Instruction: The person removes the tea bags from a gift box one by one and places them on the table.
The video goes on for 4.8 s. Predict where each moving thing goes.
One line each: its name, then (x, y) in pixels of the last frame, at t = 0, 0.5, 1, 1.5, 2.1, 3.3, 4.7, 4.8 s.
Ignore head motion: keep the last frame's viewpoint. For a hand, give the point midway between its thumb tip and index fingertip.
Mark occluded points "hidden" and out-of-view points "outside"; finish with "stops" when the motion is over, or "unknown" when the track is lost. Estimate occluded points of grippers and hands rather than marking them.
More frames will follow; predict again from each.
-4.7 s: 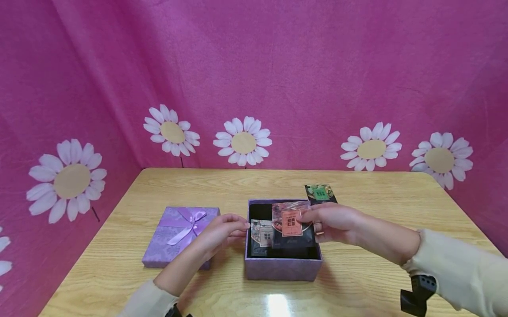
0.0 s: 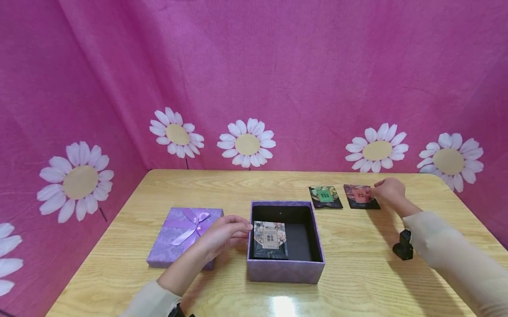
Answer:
right hand: (370, 188) (368, 185) (359, 183) (342, 183) (326, 186) (299, 195) (282, 223) (280, 224)

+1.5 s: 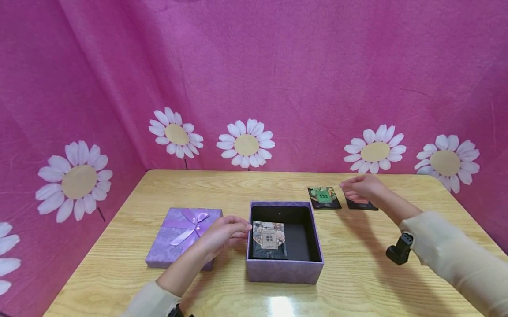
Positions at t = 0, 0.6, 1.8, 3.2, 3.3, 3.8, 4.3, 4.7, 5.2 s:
tea bag with beige label: (269, 240) (269, 240) (269, 240) (269, 240) (269, 240) (268, 240) (268, 239) (265, 237) (260, 234)
right hand: (340, 184) (324, 186) (298, 196) (281, 223) (279, 224) (279, 224) (280, 223) (273, 225) (264, 231)

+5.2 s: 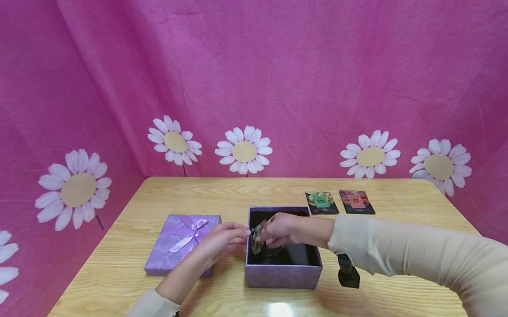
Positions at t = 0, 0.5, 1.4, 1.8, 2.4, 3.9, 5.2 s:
tea bag with beige label: (259, 239) (260, 241) (269, 238) (273, 233) (289, 226) (337, 198) (333, 230)
right hand: (262, 236) (261, 240) (271, 232) (276, 227) (292, 219) (340, 196) (341, 228)

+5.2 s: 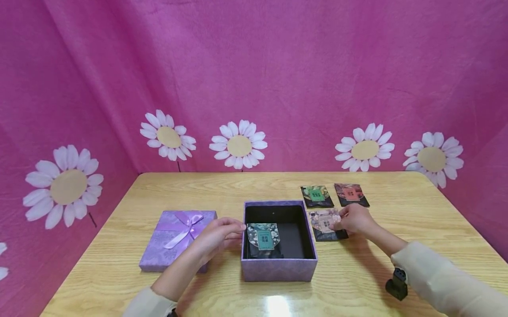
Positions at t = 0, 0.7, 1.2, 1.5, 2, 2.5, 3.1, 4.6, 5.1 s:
tea bag with teal label: (264, 240) (264, 240) (264, 240) (264, 240) (264, 240) (264, 240) (264, 240) (259, 230) (263, 219)
right hand: (335, 222) (338, 215) (317, 198) (301, 196) (275, 206) (270, 215) (277, 226) (264, 226) (271, 216)

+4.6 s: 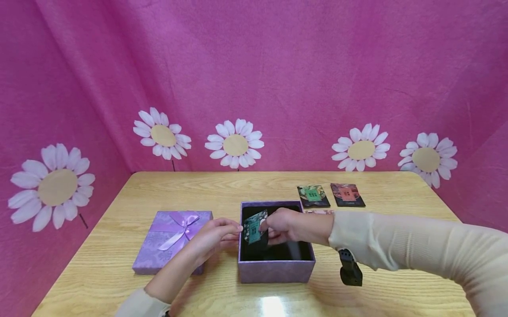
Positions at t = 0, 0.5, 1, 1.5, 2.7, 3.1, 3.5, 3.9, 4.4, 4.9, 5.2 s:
tea bag with teal label: (256, 231) (261, 220) (270, 215) (286, 206) (359, 207) (364, 219) (363, 226) (362, 225) (357, 227) stops
right hand: (261, 227) (268, 216) (279, 210) (299, 197) (362, 203) (367, 216) (369, 221) (371, 222) (371, 201) (347, 177) (333, 175)

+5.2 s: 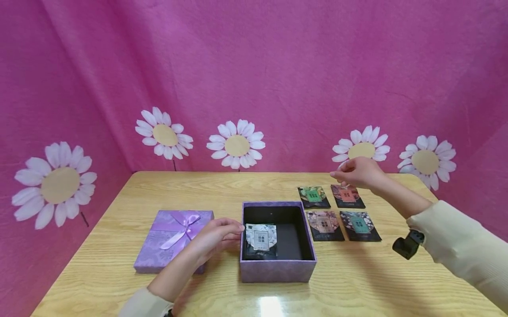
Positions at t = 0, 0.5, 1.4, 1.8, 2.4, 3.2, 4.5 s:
right hand: (334, 176) (313, 175) (285, 195) (278, 205) (271, 214) (273, 229) (267, 223)

